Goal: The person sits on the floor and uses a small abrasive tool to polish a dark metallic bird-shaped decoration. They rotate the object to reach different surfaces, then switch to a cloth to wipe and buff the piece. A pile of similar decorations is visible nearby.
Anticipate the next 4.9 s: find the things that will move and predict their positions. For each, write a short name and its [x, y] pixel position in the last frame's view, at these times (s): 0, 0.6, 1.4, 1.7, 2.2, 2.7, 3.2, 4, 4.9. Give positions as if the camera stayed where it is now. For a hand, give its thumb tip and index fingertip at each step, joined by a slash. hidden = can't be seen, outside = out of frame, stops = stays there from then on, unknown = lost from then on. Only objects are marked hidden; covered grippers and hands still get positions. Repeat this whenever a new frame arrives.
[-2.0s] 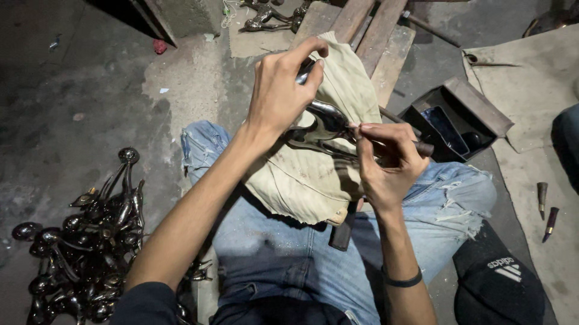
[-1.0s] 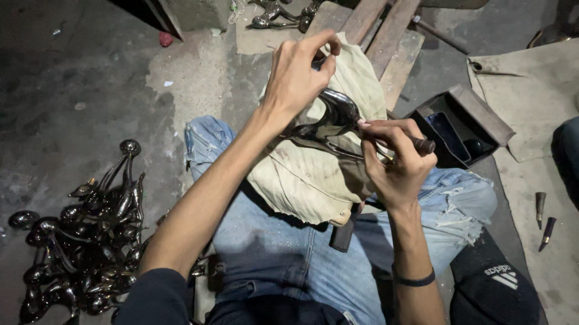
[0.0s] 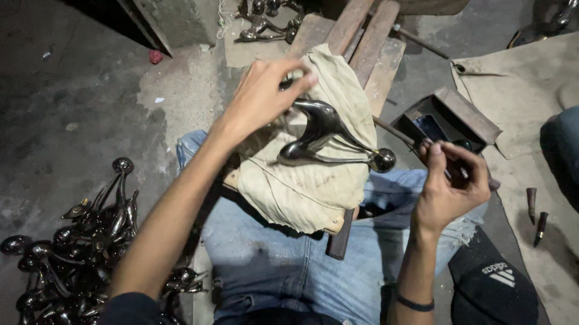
dark metallic animal figurine: [320, 124] [316, 140] [232, 80] [268, 142] [290, 204] [287, 207] [288, 209] [288, 206] [285, 196]
dark-handled scraping tool: [460, 168] [447, 191] [394, 214] [397, 218] [348, 212] [335, 206] [341, 208] [340, 201] [343, 191]
left hand: [311, 80]/[308, 74] [280, 130]/[287, 117] [196, 84]/[187, 79] [231, 149]/[220, 144] [264, 211]/[251, 208] [268, 217]/[260, 202] [278, 225]/[267, 205] [277, 219]/[265, 201] [273, 209]/[266, 187]
right hand: [439, 145]/[445, 146] [426, 173]/[433, 174] [376, 193]/[382, 198] [372, 205]/[379, 207] [324, 206]/[330, 201] [310, 195]/[316, 189] [318, 198]/[322, 192] [313, 193]/[317, 189] [319, 186]/[321, 182]

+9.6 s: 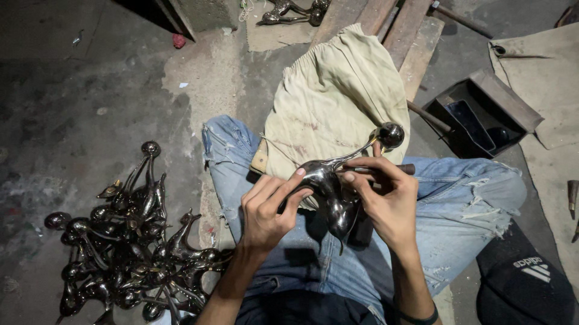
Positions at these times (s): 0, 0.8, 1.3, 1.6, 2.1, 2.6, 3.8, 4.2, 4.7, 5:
dark-handled scraping tool: [376, 171] [378, 170] [379, 172] [380, 173] [382, 182] [381, 188] [376, 191] [377, 188] [379, 185] [388, 197]
left hand: [308, 190]/[303, 168] [308, 190]/[303, 170] [307, 189]/[303, 170] [308, 189]/[303, 169] [309, 189]/[303, 169] [306, 189]/[301, 169] [303, 190]/[296, 169] [302, 190]/[297, 169] [305, 188]/[300, 168] [310, 176]/[314, 148]
right hand: [350, 172]/[351, 164] [353, 173]/[352, 170] [355, 174]/[355, 172] [353, 173]/[355, 169] [354, 180]/[357, 174] [356, 185]/[357, 179] [354, 189]/[351, 183] [355, 193]/[351, 188] [357, 195]/[352, 189] [361, 195]/[363, 186]

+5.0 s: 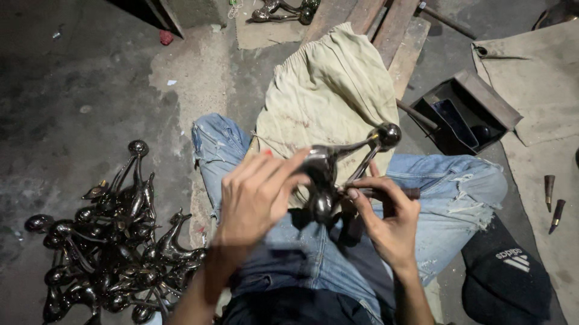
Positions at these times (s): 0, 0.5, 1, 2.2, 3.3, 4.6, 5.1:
dark metallic animal figurine: [321, 167] [339, 143] stops
dark-handled scraping tool: [380, 192] [392, 182] [370, 172] [365, 169] [364, 160] [400, 190] [394, 190]
left hand: [304, 173]/[308, 145] [320, 128]/[346, 109] [335, 132]/[343, 112] [327, 132]/[337, 113] [328, 130]/[340, 112] [326, 129]/[336, 113] [320, 132]/[332, 110]
right hand: [353, 191]/[356, 182] [365, 178]/[368, 170] [345, 166]/[352, 158] [340, 167]/[342, 163] [341, 171]/[340, 164] [376, 187]/[377, 179] [374, 184]/[371, 176]

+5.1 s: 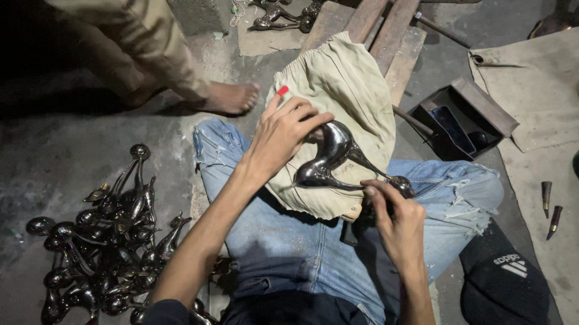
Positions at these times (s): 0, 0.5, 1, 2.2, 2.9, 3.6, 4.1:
dark metallic animal figurine: [334, 147] [321, 171] [326, 191] [335, 182] stops
dark-handled scraping tool: [389, 194] [374, 200] [377, 219] [405, 228] [403, 228] [405, 229] [408, 227]
left hand: [318, 137]/[329, 116] [295, 165]/[303, 144] [302, 191]/[295, 172] [353, 238]/[351, 204] [355, 236]/[351, 207] [352, 227]/[350, 207] [359, 229]/[352, 206]
right hand: [370, 188]/[367, 180] [356, 201]/[354, 189] [358, 225]/[353, 198] [383, 214]/[406, 196] [381, 215]/[393, 205] [380, 216]/[384, 211] [380, 214]/[384, 208]

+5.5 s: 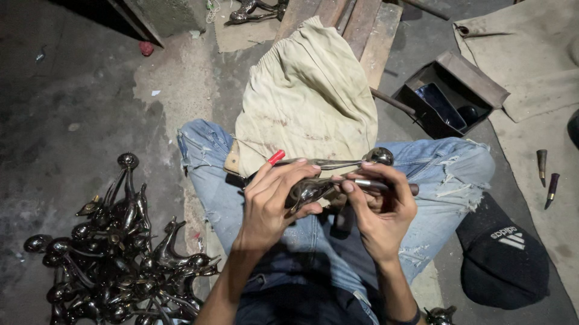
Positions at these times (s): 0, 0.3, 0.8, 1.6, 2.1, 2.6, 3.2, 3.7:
dark metallic animal figurine: [313, 183] [314, 185] [314, 185] [311, 181] [313, 165] [312, 138] [311, 133] [311, 133]
dark-handled scraping tool: [376, 184] [378, 186] [378, 182] [377, 175] [378, 167] [372, 142] [374, 138] [374, 131]
left hand: [327, 208]/[311, 169] [327, 210]/[310, 170] [327, 208]/[310, 169] [327, 199]/[309, 166] [325, 173]/[306, 154] [324, 137]/[302, 131] [323, 131]/[298, 118] [324, 124]/[297, 122]
right hand: [349, 183]/[366, 164] [349, 185]/[360, 176] [347, 181]/[355, 181] [346, 177]/[354, 176] [352, 168]/[365, 160] [349, 140]/[362, 127] [347, 135]/[353, 131] [345, 133]/[352, 127]

